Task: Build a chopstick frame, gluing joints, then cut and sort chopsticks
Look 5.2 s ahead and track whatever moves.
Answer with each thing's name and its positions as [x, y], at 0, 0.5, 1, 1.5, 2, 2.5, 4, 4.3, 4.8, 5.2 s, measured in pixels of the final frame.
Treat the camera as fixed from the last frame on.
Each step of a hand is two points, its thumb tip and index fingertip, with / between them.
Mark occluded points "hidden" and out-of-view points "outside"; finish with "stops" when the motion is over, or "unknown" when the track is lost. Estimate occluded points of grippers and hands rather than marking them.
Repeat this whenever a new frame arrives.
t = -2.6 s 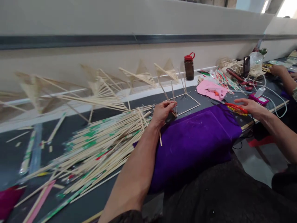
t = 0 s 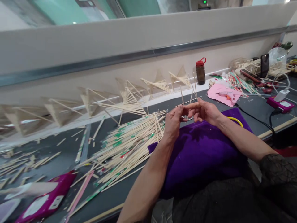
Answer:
long wooden chopstick: [182, 100] [170, 131] [157, 124] stops
left hand: [185, 106]/[190, 109] [153, 105]/[160, 112] [161, 164]/[163, 160] [171, 168]/[173, 165] [169, 171]/[170, 168] [129, 180]/[130, 175] [129, 181]/[129, 172] [129, 179]/[126, 171] [139, 168]/[142, 163] [125, 170]/[129, 164]
right hand: [194, 97]/[184, 110] [190, 108]/[186, 109] [178, 134]/[178, 136] [173, 140]/[169, 137] [163, 136]/[161, 133] [159, 145]/[157, 139] [160, 139]/[157, 131] [162, 136]/[165, 134] [164, 135]/[165, 133] [164, 136]/[164, 133]

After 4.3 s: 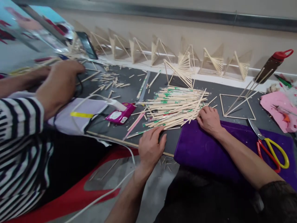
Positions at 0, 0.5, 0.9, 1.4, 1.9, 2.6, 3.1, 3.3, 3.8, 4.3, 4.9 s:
long wooden chopstick: [199, 104] [199, 104] [199, 104] [193, 118] [194, 118] [197, 116] [197, 121] [198, 123] [194, 125] [196, 117] hidden
left hand: [164, 134]/[164, 127] [173, 131]/[175, 127] [165, 126]/[167, 123] [165, 119]/[168, 114] [174, 118]/[174, 113] [190, 125]/[188, 122] [188, 131]/[187, 128] [190, 135]/[190, 132] [185, 138]/[185, 132] [174, 131]/[177, 127] [173, 131]/[177, 130]
right hand: [197, 117]/[199, 115] [199, 116]/[200, 114] [199, 117]/[199, 114] [199, 117]/[199, 115] [199, 116]/[199, 114] [193, 118]/[193, 117] [203, 109]/[204, 115] [203, 110]/[204, 116] [205, 110]/[206, 112] [213, 108]/[209, 107] [211, 106]/[207, 105]

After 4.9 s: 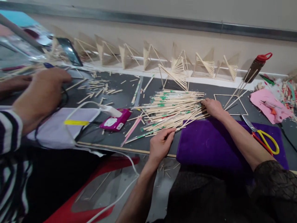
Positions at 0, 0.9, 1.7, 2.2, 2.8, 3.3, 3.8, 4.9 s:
long wooden chopstick: hidden hidden hidden [200, 105] [201, 106] [194, 103] [192, 98] [211, 114]
short chopstick piece: hidden hidden [192, 92] [209, 87] [202, 91] [203, 92] [196, 99] hidden
left hand: [173, 132]/[176, 131] [174, 132]/[178, 130] [174, 131]/[177, 130] [176, 123]/[178, 122] [205, 108]/[202, 109] [201, 105]/[195, 109] [196, 105]/[193, 104] [219, 107]/[219, 104]
right hand: [207, 105]/[203, 105] [202, 96]/[201, 97] [191, 97]/[190, 97] [203, 91]/[204, 94] [199, 97]/[202, 101] [201, 99]/[202, 102] [196, 105]/[196, 105] unknown

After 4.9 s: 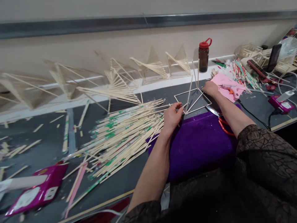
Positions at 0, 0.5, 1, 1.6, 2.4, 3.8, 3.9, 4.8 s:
long wooden chopstick: [178, 118] [175, 116] [176, 114] [180, 112] [181, 98] [176, 101] stops
short chopstick piece: hidden [196, 99] [195, 94] [190, 91] [188, 90] [187, 92] [187, 91] [184, 92]
left hand: [182, 108]/[182, 104] [176, 111]/[176, 111] [179, 110]/[180, 108] [185, 111]/[187, 107] [187, 113]/[186, 110] [187, 113]/[186, 113] stops

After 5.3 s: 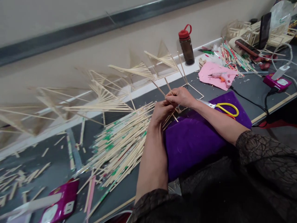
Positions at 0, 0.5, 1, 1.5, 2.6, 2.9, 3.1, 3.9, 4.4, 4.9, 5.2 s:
pink glue gun: [220, 76] [220, 76] [220, 76] [220, 76] [221, 75] [221, 69] [221, 64] [192, 94] [190, 95] [189, 95] [186, 95]
short chopstick piece: [169, 87] [170, 91] [172, 92] [174, 92] [171, 91] [171, 92] [173, 89] stops
pink paper sheet: [218, 76] [218, 76] [218, 76] [218, 76] [218, 76] [214, 76] [211, 76] [214, 78] stops
right hand: [167, 99]/[168, 103] [182, 106]/[180, 105] [177, 111]/[180, 108] [178, 111]/[181, 107] [225, 79]/[228, 79] unknown

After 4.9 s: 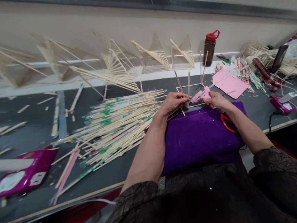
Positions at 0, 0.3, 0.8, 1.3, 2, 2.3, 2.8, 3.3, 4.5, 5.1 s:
pink glue gun: [203, 95] [201, 93] [201, 93] [204, 94] [203, 95] [201, 95] [200, 96] [202, 95] [234, 88] [232, 87]
right hand: [202, 101]/[203, 100] [201, 99]/[203, 99] [202, 100]/[204, 99] [203, 101]/[205, 100] [203, 101]/[206, 100] [202, 103]/[204, 101] [202, 105]/[203, 101] [204, 103]/[207, 102] [233, 88]/[238, 91] [236, 90]/[237, 91]

